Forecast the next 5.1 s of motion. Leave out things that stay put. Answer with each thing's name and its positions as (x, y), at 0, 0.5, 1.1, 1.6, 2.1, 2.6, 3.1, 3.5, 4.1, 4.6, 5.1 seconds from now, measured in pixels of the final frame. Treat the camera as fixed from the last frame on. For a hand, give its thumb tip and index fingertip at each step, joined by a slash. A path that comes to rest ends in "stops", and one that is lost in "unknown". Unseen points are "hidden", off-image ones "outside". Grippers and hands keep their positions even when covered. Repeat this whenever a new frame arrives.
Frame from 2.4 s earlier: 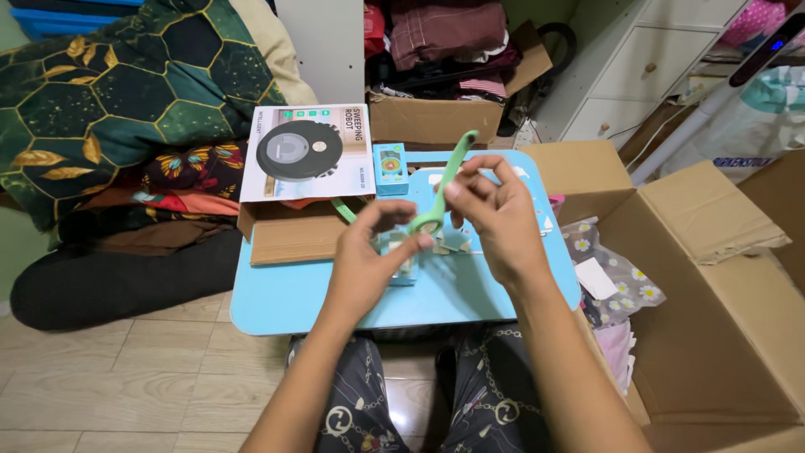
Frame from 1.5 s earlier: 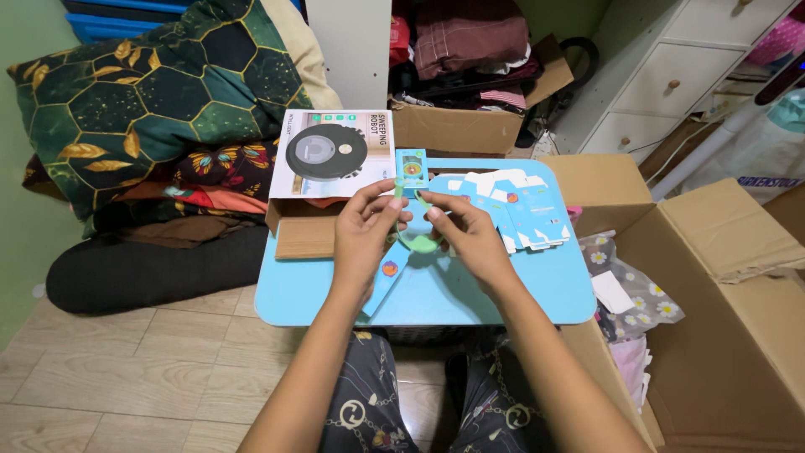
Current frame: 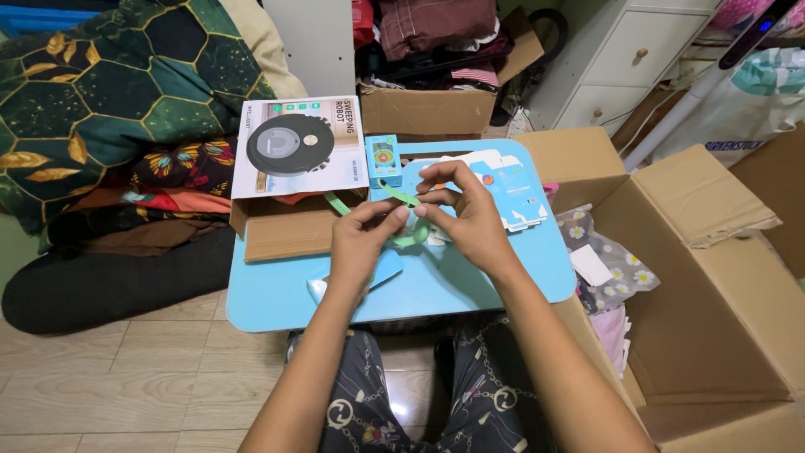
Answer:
green wristband with daisy face: (409, 234) (396, 236) (398, 216) (400, 205) (411, 191) (410, 196) (406, 210) (408, 214) (438, 227) (431, 232) (422, 248)
left hand: (404, 213)/(404, 209) (386, 202)/(389, 194) (380, 203)/(396, 194) (413, 229)/(399, 189) (395, 208)/(401, 205) (387, 205)/(405, 207) (398, 219)/(400, 208) (403, 223)/(399, 211) (409, 226)/(403, 203) (406, 229)/(401, 210) (407, 231)/(403, 218)
right hand: (419, 211)/(424, 178) (414, 223)/(408, 205) (413, 213)/(420, 185) (413, 200)/(407, 175) (427, 182)/(414, 168) (426, 186)/(415, 168) (425, 192)/(407, 181) (415, 211)/(412, 203) (426, 215)/(420, 203) (420, 225)/(419, 207) (426, 223)/(418, 206)

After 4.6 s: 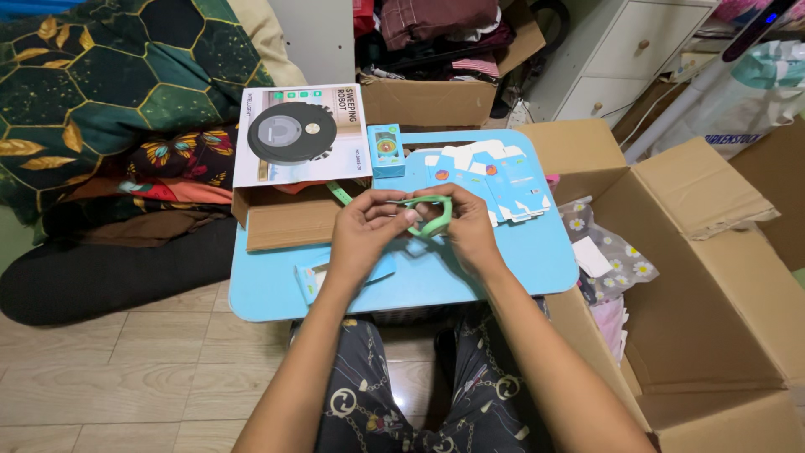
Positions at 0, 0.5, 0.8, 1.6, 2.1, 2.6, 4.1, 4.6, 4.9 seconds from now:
green wristband with daisy face: (433, 220) (424, 236) (429, 233) (427, 232) (425, 232) (426, 230) (420, 227) (415, 213) (404, 225)
left hand: (408, 217)/(403, 198) (409, 219)/(405, 206) (413, 231)/(398, 199) (420, 228)/(405, 202) (419, 226)/(411, 205) (417, 218)/(411, 207) (410, 219)/(405, 213) (405, 213)/(404, 209) (350, 181)/(363, 180)
right hand: (422, 213)/(421, 195) (428, 211)/(420, 194) (422, 213)/(417, 203) (433, 221)/(425, 208) (431, 218)/(425, 205) (426, 214)/(423, 199) (414, 217)/(415, 209) (416, 226)/(408, 198) (415, 215)/(393, 225)

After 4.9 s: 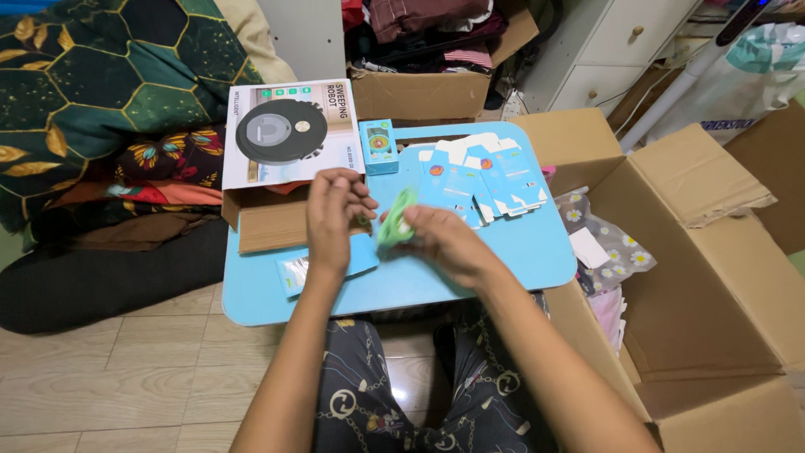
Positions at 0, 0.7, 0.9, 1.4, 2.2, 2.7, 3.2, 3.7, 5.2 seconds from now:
green wristband with daisy face: (396, 221) (401, 198) (418, 183) (429, 137) (445, 143) (429, 196) (422, 215) (424, 196) (431, 217)
small light blue window box: (347, 258) (380, 244) (394, 227) (408, 205) (422, 189) (421, 222) (414, 228) (419, 220) (437, 207)
left hand: (340, 178)/(353, 177) (383, 244)/(370, 195) (416, 259)/(387, 177) (431, 237)/(388, 171) (426, 208)/(396, 156) (430, 226)/(403, 182) (432, 249)/(411, 183) (433, 248)/(420, 201) (401, 173)/(452, 207)
right hand: (407, 212)/(385, 222) (405, 200)/(404, 208) (426, 188)/(415, 186) (435, 138)/(420, 140) (445, 157)/(435, 140) (429, 215)/(439, 192) (426, 233)/(424, 208) (427, 207)/(426, 181) (448, 178)/(438, 177)

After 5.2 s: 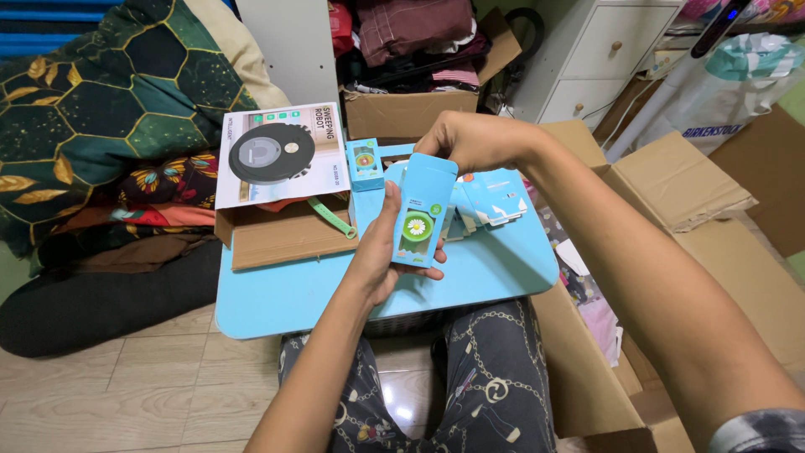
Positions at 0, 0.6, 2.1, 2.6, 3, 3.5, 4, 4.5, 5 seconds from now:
green wristband with daisy face: (416, 226) (420, 232) (410, 234) (393, 232) (401, 241) (402, 237) hidden hidden hidden
small light blue window box: (420, 216) (424, 219) (411, 219) (395, 217) (405, 222) (401, 218) (392, 224) stops
left hand: (385, 185)/(438, 217) (391, 188)/(441, 221) (425, 240)/(430, 214) (407, 251)/(401, 218) (411, 267)/(410, 225) (408, 252)/(392, 209) (384, 239)/(378, 191) (382, 239)/(373, 202) (381, 239)/(376, 210)
right hand: (431, 189)/(423, 189) (441, 199)/(425, 192) (423, 172)/(408, 186) (413, 200)/(403, 197) (434, 227)/(415, 207) (416, 219)/(408, 176) (424, 200)/(407, 198) (411, 199)/(403, 200) (407, 205)/(409, 215)

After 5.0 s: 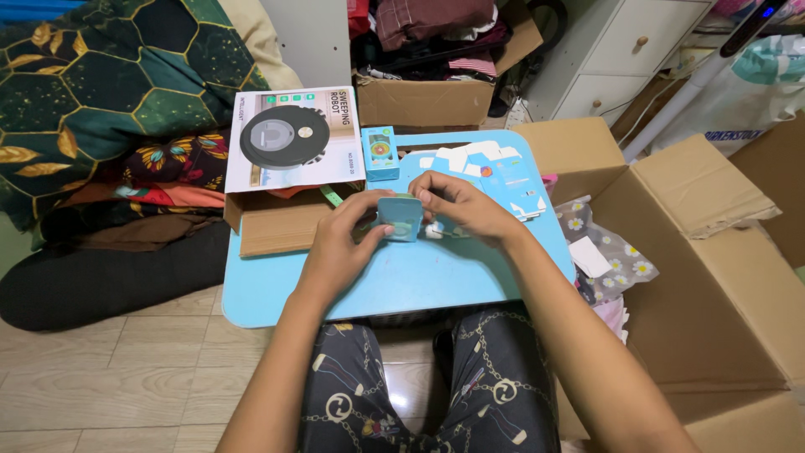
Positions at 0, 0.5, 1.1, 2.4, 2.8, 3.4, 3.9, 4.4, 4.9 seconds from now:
left hand: (391, 229)/(388, 198) (390, 235)/(394, 202) (391, 224)/(388, 193) (393, 203)/(389, 191) (396, 203)/(395, 185) (398, 209)/(389, 198) (395, 215)/(389, 204) (400, 229)/(383, 188) (415, 236)/(385, 187)
right hand: (419, 194)/(420, 205) (422, 194)/(417, 205) (409, 207)/(414, 197) (410, 207)/(406, 194) (408, 216)/(404, 188) (412, 202)/(405, 194) (420, 198)/(403, 175) (404, 217)/(405, 195) (416, 204)/(413, 193)

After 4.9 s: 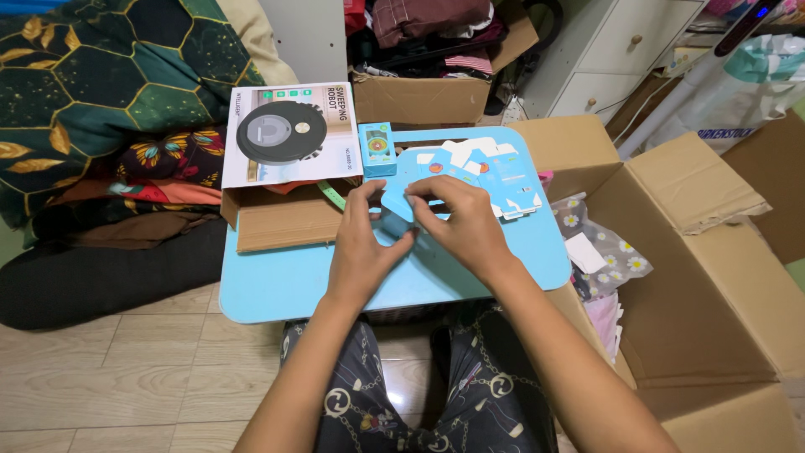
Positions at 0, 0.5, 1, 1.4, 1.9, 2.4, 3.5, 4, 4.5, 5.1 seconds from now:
small light blue window box: (396, 210) (396, 212) (397, 213) (399, 212) (411, 218) (411, 222) (409, 212) (401, 202) (402, 210) (409, 209)
left hand: (412, 232)/(382, 184) (416, 231)/(382, 187) (417, 226)/(382, 186) (405, 217)/(393, 192) (408, 213)/(408, 202) (397, 221)/(413, 206) (398, 224)/(401, 205) (402, 216)/(378, 171) (370, 181)/(404, 188) (409, 223)/(399, 183)
right hand: (413, 201)/(410, 189) (403, 206)/(406, 189) (411, 206)/(405, 191) (413, 209)/(401, 193) (428, 212)/(426, 203) (427, 225)/(428, 203) (419, 220)/(419, 207) (407, 218)/(414, 186) (402, 254)/(405, 167) (407, 269)/(425, 156)

